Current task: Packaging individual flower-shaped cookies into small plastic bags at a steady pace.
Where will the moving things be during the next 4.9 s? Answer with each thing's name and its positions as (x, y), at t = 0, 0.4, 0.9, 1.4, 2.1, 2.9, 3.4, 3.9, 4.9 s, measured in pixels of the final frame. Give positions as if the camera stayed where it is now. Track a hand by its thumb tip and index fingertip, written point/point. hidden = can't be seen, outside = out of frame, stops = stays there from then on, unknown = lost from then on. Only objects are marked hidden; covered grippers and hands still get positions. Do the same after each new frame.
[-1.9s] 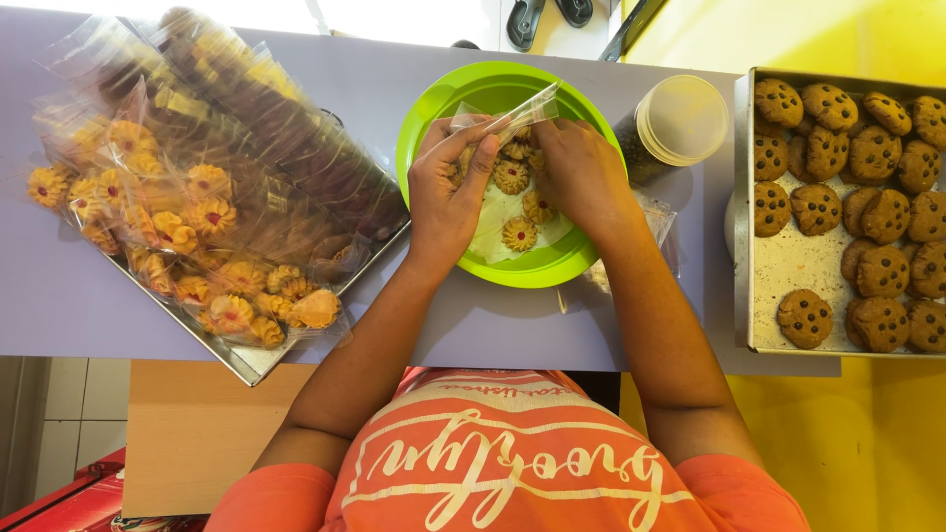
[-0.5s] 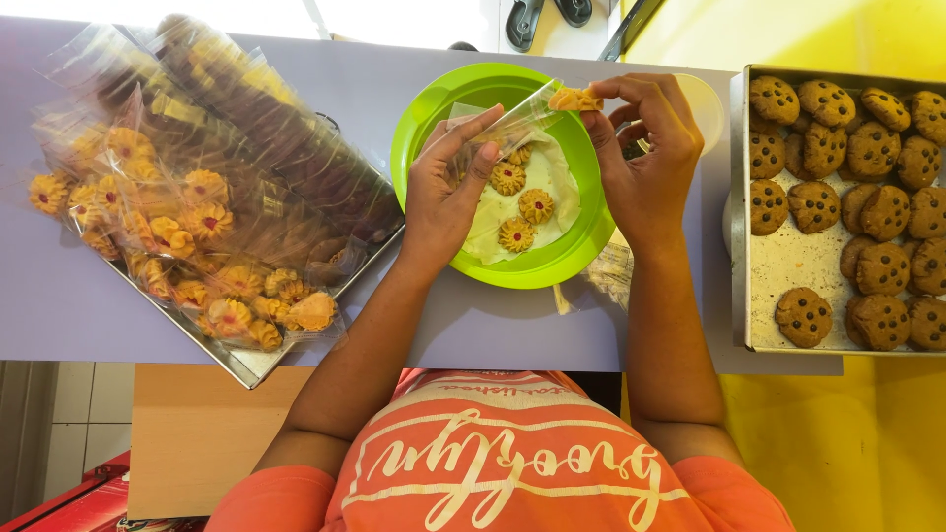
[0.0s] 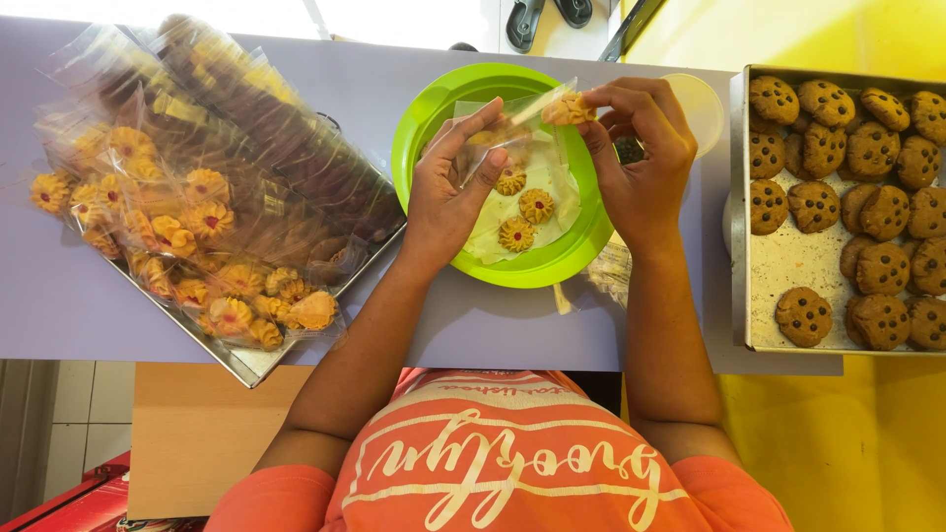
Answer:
small clear plastic bag: (513, 120) (511, 126) (510, 128) (506, 131) (505, 125) (463, 106) (475, 109) (490, 118) (499, 129)
flower-shaped jam cookie: (568, 109) (545, 124) (530, 134) (496, 147) (473, 147) (445, 133) (460, 138) (474, 145) (479, 149)
flower-shaped jam cookie: hidden hidden hidden hidden hidden hidden (545, 82) (531, 109) (506, 123)
left hand: (503, 151)/(498, 102) (499, 149)/(495, 102) (496, 151)/(492, 97) (508, 162)/(488, 96) (484, 150)/(473, 86) (453, 136)/(391, 86) (460, 139)/(425, 85) (475, 147)/(441, 86) (481, 151)/(449, 85)
right hand: (582, 111)/(588, 99) (560, 140)/(570, 124) (539, 158)/(549, 135) (572, 167)/(554, 132) (562, 160)/(526, 110) (476, 155)/(457, 118) (533, 112)/(590, 43) (526, 140)/(578, 68) (513, 144)/(560, 103)

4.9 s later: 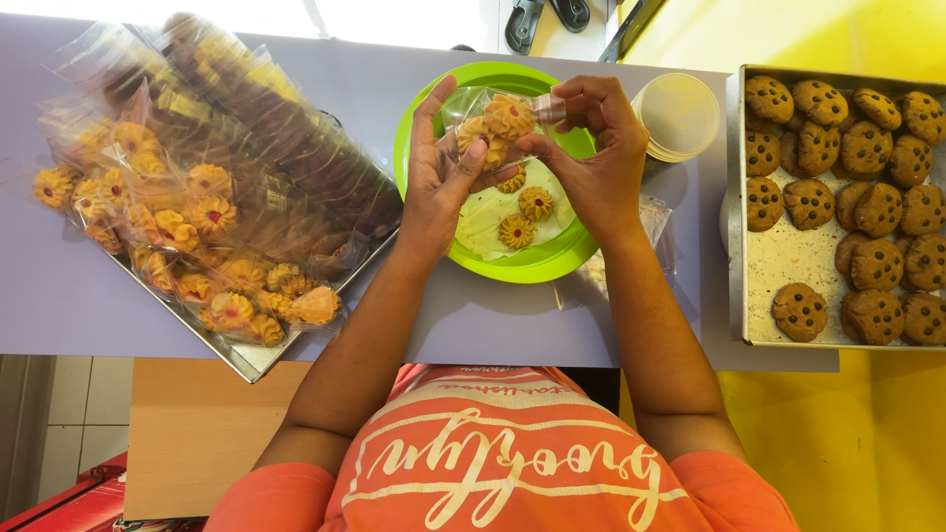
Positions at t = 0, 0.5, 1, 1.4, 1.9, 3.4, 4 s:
small clear plastic bag: (500, 124) (500, 124) (487, 118) (489, 116) (490, 117) (510, 155) (503, 156)
flower-shaped jam cookie: (480, 143) (481, 145) (477, 140) (477, 135) (481, 142) (512, 172) (506, 173)
flower-shaped jam cookie: (507, 118) (503, 120) (489, 112) (483, 115) (487, 126) (520, 162) (508, 160)
left hand: (482, 145)/(451, 81) (486, 147)/(456, 83) (488, 147)/(480, 117) (497, 154)/(485, 112) (509, 171)/(472, 134) (494, 155)/(503, 150) (483, 143)/(489, 148)
right hand: (514, 138)/(560, 98) (518, 134)/(559, 100) (543, 138)/(575, 81) (509, 133)/(516, 107) (510, 133)/(514, 118) (545, 143)/(512, 144) (516, 147)/(499, 146)

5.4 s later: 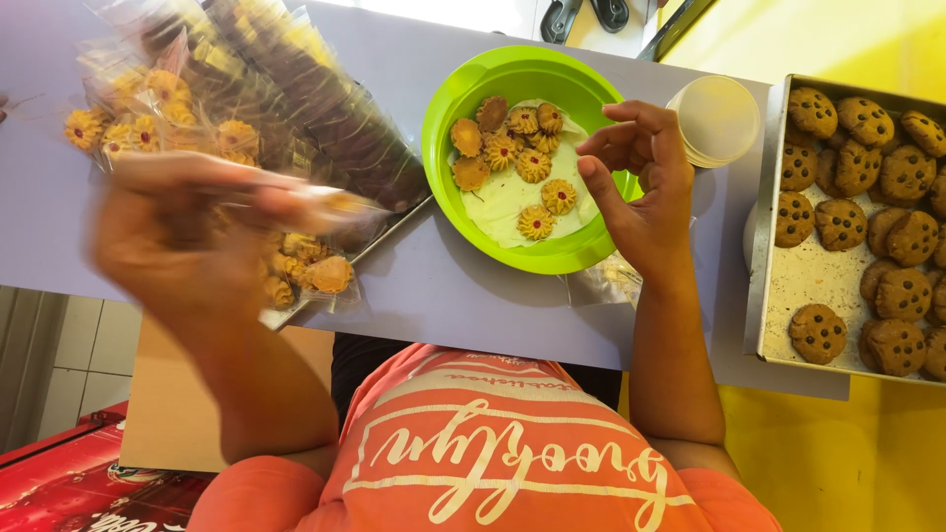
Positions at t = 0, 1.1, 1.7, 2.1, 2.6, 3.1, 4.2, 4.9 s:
small clear plastic bag: (318, 207) (242, 200) stops
flower-shaped jam cookie: (343, 207) hidden (269, 207) stops
flower-shaped jam cookie: (307, 202) (234, 198) stops
small clear plastic bag: hidden hidden (630, 250) (630, 250) (646, 228) (641, 180) (553, 180) (549, 175)
left hand: (296, 178)/(233, 180) (341, 152)/(345, 145) (541, 164)/(542, 151) (546, 171)/(550, 157) (550, 170)/(552, 161) (583, 196)/(593, 150) (542, 146)/(568, 125) (559, 156)/(552, 154)
right hand: (579, 158)/(610, 120) (675, 194)/(670, 185) (648, 211)/(666, 202) (645, 213)/(660, 202) (677, 184)/(674, 188) (636, 156)/(640, 159) (550, 134)/(570, 133) (554, 131)/(576, 134)

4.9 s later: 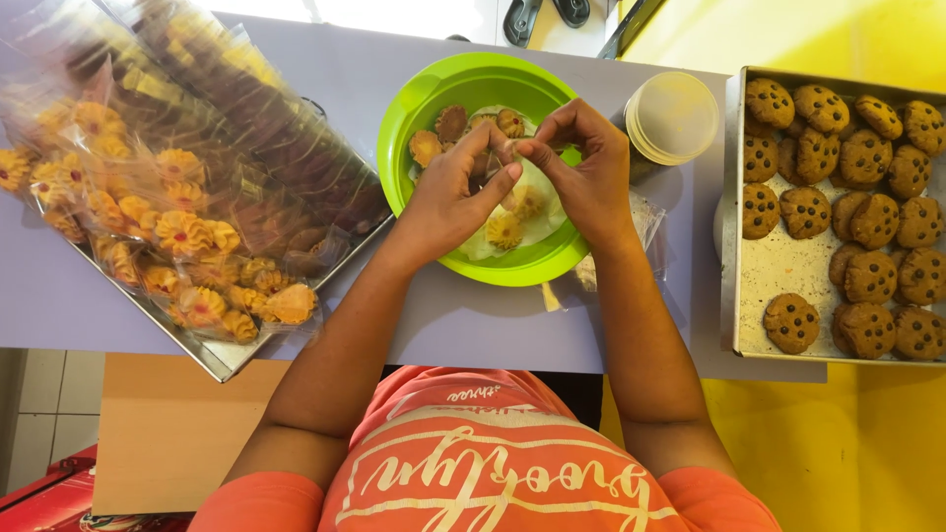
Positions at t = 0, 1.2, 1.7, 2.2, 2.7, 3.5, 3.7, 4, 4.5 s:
small clear plastic bag: (511, 185) (523, 134) (521, 119) (529, 114) (500, 115) (472, 89) (473, 89) (480, 87) (515, 122)
flower-shaped jam cookie: (525, 202) (525, 202) (525, 202) (525, 202) (525, 202) (527, 201) (526, 203) (522, 192) (567, 113)
left hand: (519, 165)/(512, 163) (479, 132)/(457, 123) (489, 152)/(496, 96) (517, 157)/(518, 106) (488, 133)/(496, 112) (450, 123)/(469, 101) (451, 123)/(470, 97) (459, 126)/(475, 93) (491, 141)/(506, 103)
right hand: (513, 139)/(536, 140) (601, 100)/(586, 120) (528, 133)/(545, 123) (558, 118)/(533, 135) (586, 102)/(564, 109) (521, 210)/(536, 186) (521, 217)/(529, 190) (517, 205)/(519, 182) (570, 123)/(615, 94)

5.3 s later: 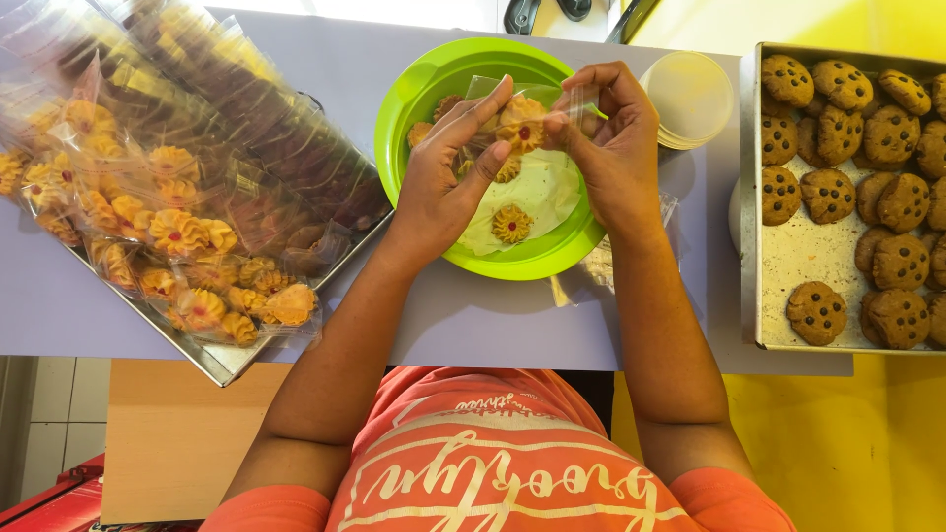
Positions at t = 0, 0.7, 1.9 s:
small clear plastic bag: (529, 114) (506, 111) (461, 84)
flower-shaped jam cookie: (522, 124) (493, 136) (441, 121)
left hand: (510, 142)/(509, 80) (507, 143)/(479, 65) (459, 123)/(360, 51)
right hand: (543, 115)/(570, 90) (550, 121)/(555, 71) (467, 137)/(457, 124)

